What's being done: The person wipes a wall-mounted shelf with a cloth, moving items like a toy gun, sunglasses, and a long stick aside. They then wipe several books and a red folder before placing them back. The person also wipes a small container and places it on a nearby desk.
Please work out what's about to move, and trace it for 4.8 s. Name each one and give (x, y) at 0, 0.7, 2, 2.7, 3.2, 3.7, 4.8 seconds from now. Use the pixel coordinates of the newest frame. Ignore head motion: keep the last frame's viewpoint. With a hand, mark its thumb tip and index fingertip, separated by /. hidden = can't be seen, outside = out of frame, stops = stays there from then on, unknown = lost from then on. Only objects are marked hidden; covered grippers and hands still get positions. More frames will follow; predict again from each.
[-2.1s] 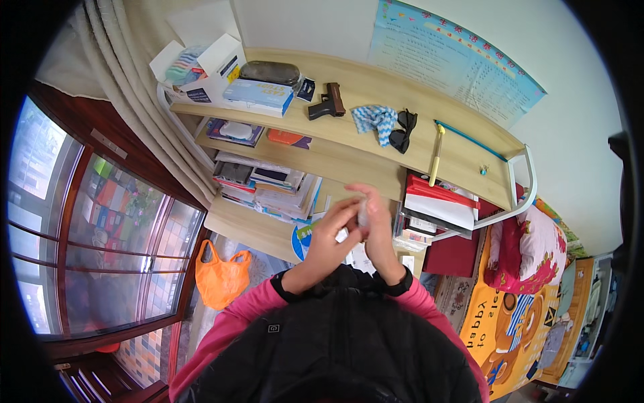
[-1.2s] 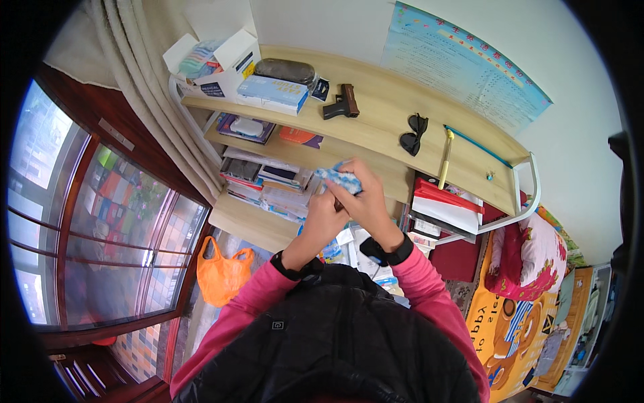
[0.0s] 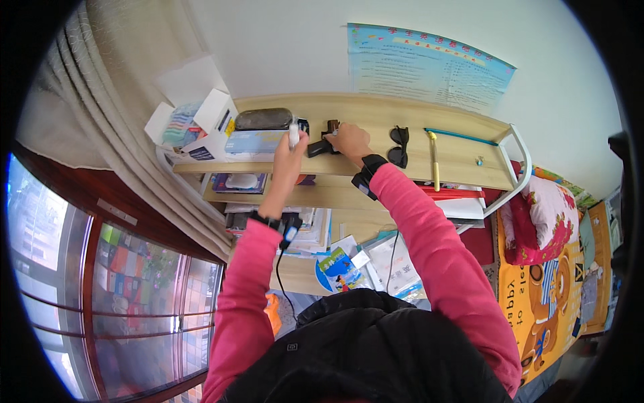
small white spray bottle: (294, 134) (307, 114) stops
blue and white striped cloth: hidden hidden (463, 163) (415, 217) (473, 151) (485, 138) (437, 166)
yellow-tipped metal pointer stick: (435, 161) (435, 158) (426, 209) (406, 200) (338, 242) (342, 280) (386, 241)
long teal stick: (461, 136) (461, 136) (461, 136) (461, 136) (461, 136) (456, 131) (432, 174)
left hand: (304, 138)/(303, 139) (316, 122)/(306, 116) (395, 249)/(391, 239) (390, 246)/(385, 231) (339, 261)/(340, 262) (341, 252)/(346, 240) (382, 249)/(383, 243)
right hand: (327, 138)/(341, 136) (431, 166)/(441, 165) (466, 160)/(469, 146) (397, 223)/(403, 200) (466, 146)/(470, 146) (458, 132)/(458, 132) (433, 155)/(430, 138)

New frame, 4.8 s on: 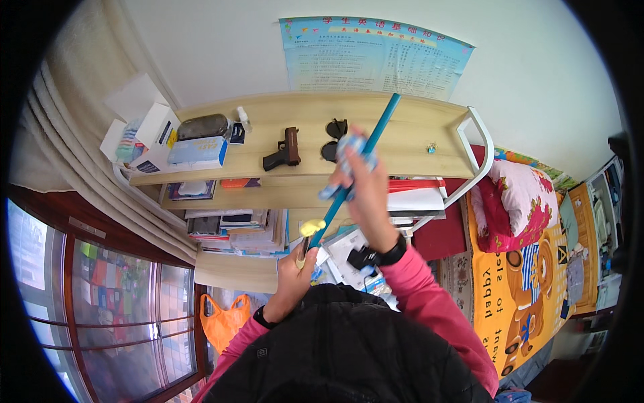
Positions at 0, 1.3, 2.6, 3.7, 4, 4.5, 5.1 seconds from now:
blue and white striped cloth: (350, 161) (289, 106) (477, 97) (488, 132) (496, 196) (463, 136) (476, 134)
yellow-tipped metal pointer stick: (306, 245) (151, 291) (183, 314) (212, 289) (217, 279) (285, 328) (347, 402)
long teal stick: (355, 169) (178, 276) (216, 300) (249, 284) (250, 282) (314, 316) (345, 378)
left hand: (313, 251)/(316, 244) (175, 274)/(184, 267) (211, 295)/(225, 290) (247, 279)/(258, 276) (248, 278)/(256, 275) (312, 313)/(319, 308) (356, 371)/(357, 365)
right hand: (349, 149)/(351, 130) (297, 117)/(293, 96) (482, 98)/(473, 87) (486, 142)/(481, 132) (503, 192)/(502, 185) (460, 142)/(456, 132) (471, 132)/(467, 126)

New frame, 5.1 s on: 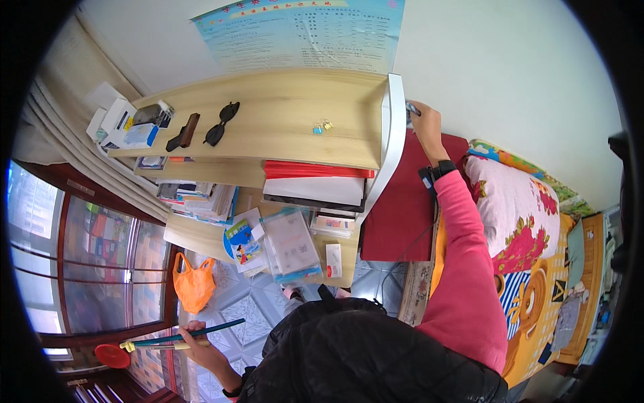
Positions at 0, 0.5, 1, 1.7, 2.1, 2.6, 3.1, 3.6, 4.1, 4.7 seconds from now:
blue and white striped cloth: (412, 113) (379, 147) (432, 164) (305, 88) (293, 103) (360, 117) (346, 112) stops
yellow-tipped metal pointer stick: (161, 347) (165, 334) (165, 357) (125, 292) (126, 295) (127, 233) (147, 171) (148, 199) (145, 203) (150, 166)
long teal stick: (186, 335) (195, 324) (190, 346) (147, 291) (147, 296) (160, 240) (159, 163) (198, 102) (202, 104) (158, 115)
left hand: (180, 329)/(188, 327) (187, 321)/(195, 318) (181, 342)/(189, 339) (140, 287)/(148, 286) (141, 290)/(148, 289) (151, 236)/(157, 240) (158, 176)/(172, 161) (160, 207)/(169, 202) (158, 210)/(166, 206) (160, 174)/(168, 169)
right hand: (412, 112)/(408, 103) (387, 155)/(377, 147) (436, 160)/(428, 160) (317, 85)/(314, 79) (305, 110)/(298, 100) (356, 109)/(353, 100) (207, 180)/(200, 164) (239, 93)/(234, 87) (245, 102)/(247, 102) (221, 121)/(226, 117)

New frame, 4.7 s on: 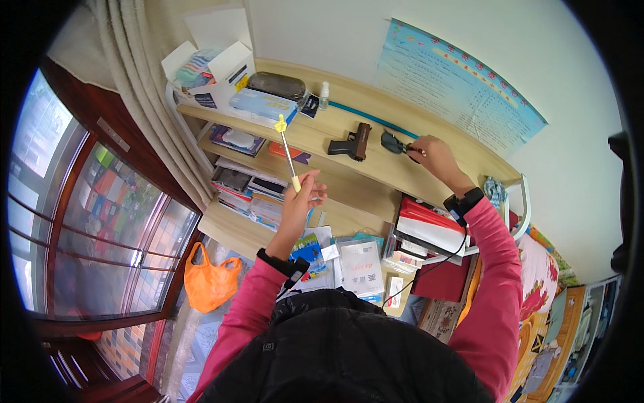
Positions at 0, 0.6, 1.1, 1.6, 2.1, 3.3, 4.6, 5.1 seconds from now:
blue and white striped cloth: (494, 190) (494, 190) (494, 190) (494, 190) (494, 190) (494, 190) (500, 192) (483, 199)
yellow-tipped metal pointer stick: (289, 158) (271, 175) (355, 124) (337, 121) (302, 113) (357, 107) (356, 116) (356, 116)
black sunglasses: (399, 145) (348, 111) (351, 119) (346, 116) (349, 120) stops
black and brown toy gun: (354, 143) (354, 143) (360, 143) (336, 149) (321, 136) (313, 123) stops
left hand: (309, 178)/(317, 174) (292, 193)/(303, 192) (351, 149)/(346, 139) (325, 141)/(322, 146) (301, 136)/(298, 126) (323, 236)/(327, 229) (343, 249)/(348, 244) (324, 258)/(328, 252)
right hand: (411, 154)/(414, 151) (363, 117)/(367, 114) (368, 121)/(374, 118) (359, 124)/(363, 119) (342, 151)/(337, 135) (369, 113)/(367, 109) (489, 195)/(495, 184) (488, 199)/(490, 189)

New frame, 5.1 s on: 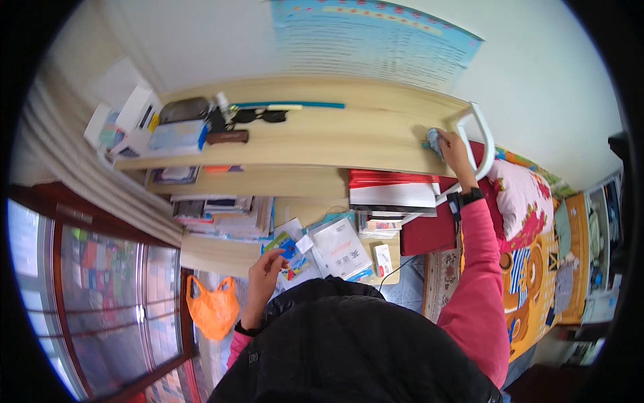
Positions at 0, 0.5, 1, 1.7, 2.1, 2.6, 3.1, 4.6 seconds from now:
blue and white striped cloth: (436, 142) (332, 120) (345, 130) (381, 114) (456, 132) (254, 197) (434, 159) (462, 125)
left hand: (281, 259)/(283, 252) (271, 263)/(274, 256) (266, 263)/(270, 257) (283, 267)/(287, 262) (272, 278)/(276, 271) (275, 270)/(280, 264) (253, 282)/(257, 278) (243, 306)/(245, 301)
right hand: (442, 140)/(440, 129) (330, 122)/(332, 104) (354, 142)/(347, 126) (375, 130)/(372, 117) (443, 145)/(441, 138) (256, 219)/(252, 214) (433, 168)/(430, 155) (460, 128)/(457, 125)

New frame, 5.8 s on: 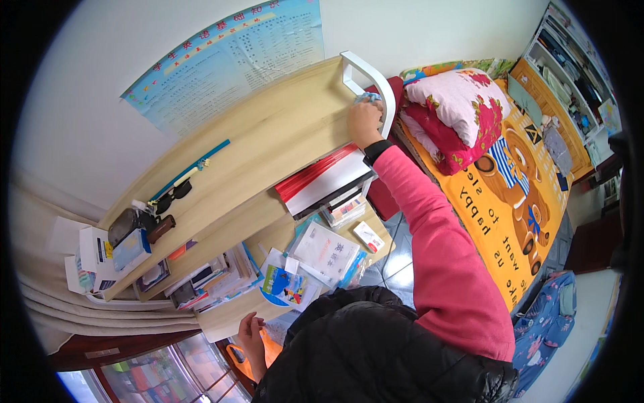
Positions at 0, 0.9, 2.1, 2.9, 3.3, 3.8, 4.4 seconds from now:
blue and white striped cloth: (368, 102) (400, 113) (252, 168) (290, 152) (202, 255) (240, 330) (249, 350)
left hand: (254, 319)/(255, 313) (224, 227)/(200, 212) (248, 361)/(237, 357) (246, 378)/(237, 371) (231, 345)/(235, 331) (233, 330)/(238, 321) (243, 352)/(246, 343)
right hand: (360, 109)/(371, 97) (400, 124)/(399, 114) (248, 188)/(244, 174) (286, 167)/(276, 158) (221, 274)/(207, 267) (314, 200)/(308, 193) (341, 163)/(339, 159)

